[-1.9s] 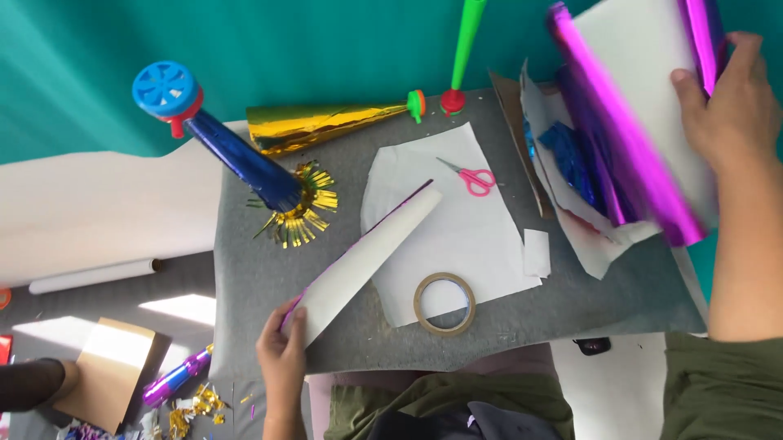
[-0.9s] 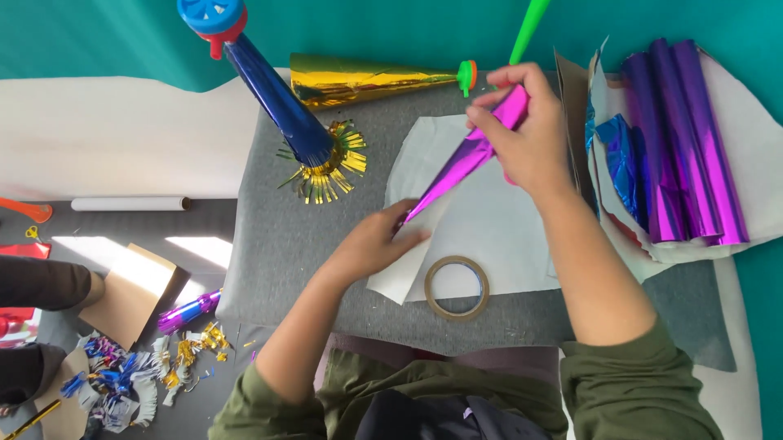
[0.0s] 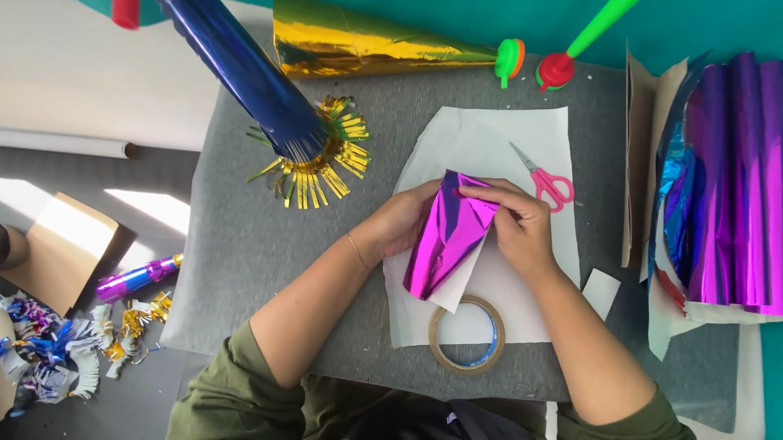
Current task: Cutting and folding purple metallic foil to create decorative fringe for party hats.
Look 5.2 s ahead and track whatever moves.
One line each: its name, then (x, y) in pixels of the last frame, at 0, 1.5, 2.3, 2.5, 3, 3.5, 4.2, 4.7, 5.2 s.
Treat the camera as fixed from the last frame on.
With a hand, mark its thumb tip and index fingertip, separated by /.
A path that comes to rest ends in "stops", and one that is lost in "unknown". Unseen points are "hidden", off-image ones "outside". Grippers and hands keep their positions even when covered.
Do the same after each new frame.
purple foil strip with white backing: (449, 238) (420, 185) (440, 243) (437, 243) (433, 239) (428, 222) (433, 246) (441, 232) (487, 157)
left hand: (450, 171)/(470, 194) (398, 137)/(413, 150) (460, 188)/(464, 201) (453, 180)/(461, 193) (450, 179)/(453, 197) (428, 150)/(424, 175) (452, 179)/(456, 199) (456, 201)/(462, 204) (447, 175)/(437, 167)
right hand: (484, 194)/(462, 192) (451, 227)/(461, 187) (485, 193)/(486, 190) (481, 195)/(483, 194) (481, 197)/(482, 202) (669, 387)/(657, 373) (484, 204)/(488, 197) (492, 193)/(492, 200) (552, 163)/(549, 163)

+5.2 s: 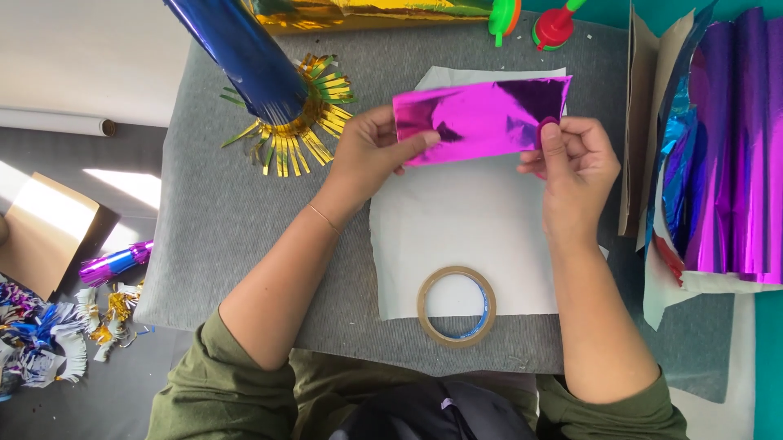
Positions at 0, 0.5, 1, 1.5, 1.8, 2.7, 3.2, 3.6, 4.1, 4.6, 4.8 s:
purple foil strip with white backing: (480, 120) (474, 118) (467, 155) (438, 122) (433, 156) (444, 192) (429, 208) (402, 202) (388, 198) (379, 201) (382, 206)
pink-handled scissors: (533, 137) (533, 137) (533, 137) (533, 137) (533, 137) (533, 137) (533, 137) (533, 142) (524, 140) (484, 185) (477, 189)
left hand: (436, 139)/(426, 131) (447, 139)/(446, 148) (443, 179)/(441, 179) (415, 106)/(442, 119) (435, 149)/(435, 159) (452, 155)/(449, 167) (463, 166)/(454, 175) (441, 162)/(423, 172) (427, 165)/(417, 169) (424, 169)/(414, 171) (425, 177)/(417, 178)
right hand: (548, 125)/(545, 126) (542, 128)/(541, 126) (539, 127)/(527, 126) (479, 161)/(471, 166) (467, 175)/(481, 147) (484, 157)/(488, 167) (480, 159)/(482, 158) (556, 161)/(556, 152) (531, 171)/(533, 138) (484, 224)/(488, 177) (480, 226)/(483, 182)

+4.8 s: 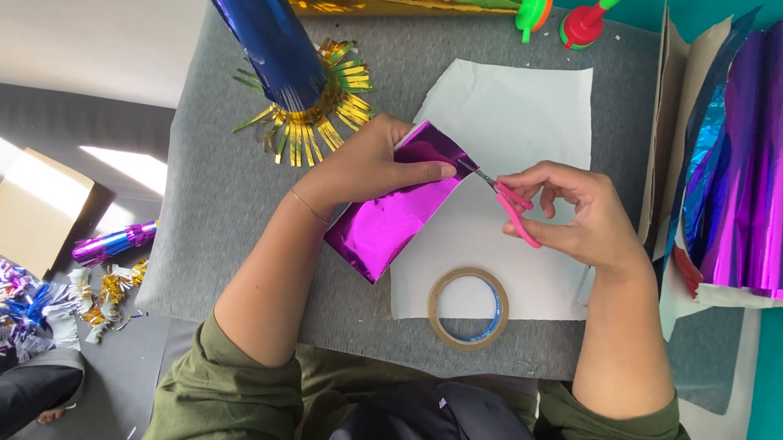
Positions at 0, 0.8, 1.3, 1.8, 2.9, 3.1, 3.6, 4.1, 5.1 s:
purple foil strip with white backing: (398, 203) (398, 203) (405, 210) (409, 216) (415, 205) (415, 206) (407, 186) (408, 189) (411, 202)
left hand: (445, 175)/(435, 175) (451, 170)/(405, 176) (460, 179)/(423, 189) (458, 186)/(445, 188) (461, 179)/(442, 189) (467, 178)/(446, 190) (451, 149)/(433, 170) (454, 154)/(426, 176) (458, 171)/(432, 184)
right hand: (498, 229)/(504, 184) (511, 207)/(502, 187) (500, 215)/(498, 185) (494, 218)/(495, 185) (500, 210)/(502, 181) (499, 211)/(501, 181) (509, 220)/(507, 184) (508, 215)/(506, 183) (499, 218)/(500, 185)

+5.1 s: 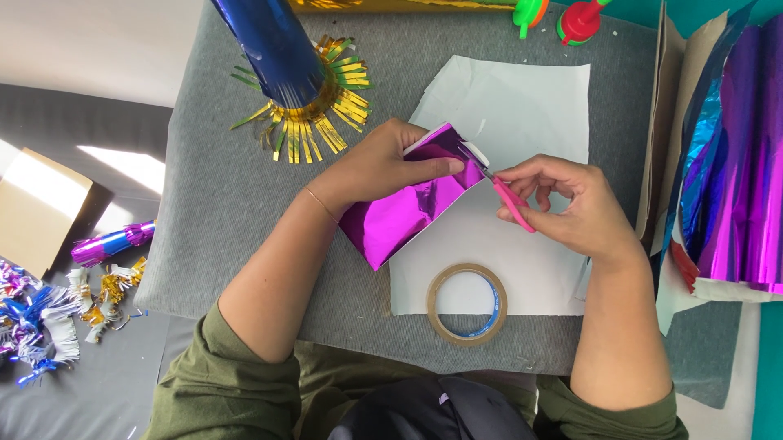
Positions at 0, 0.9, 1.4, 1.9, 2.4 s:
purple foil strip with white backing: (410, 198) (415, 203) (416, 203) (413, 203) (403, 181)
left hand: (456, 166)/(431, 180) (462, 176)/(444, 189) (461, 176)/(444, 188) (458, 174)/(442, 186) (448, 143)/(425, 166)

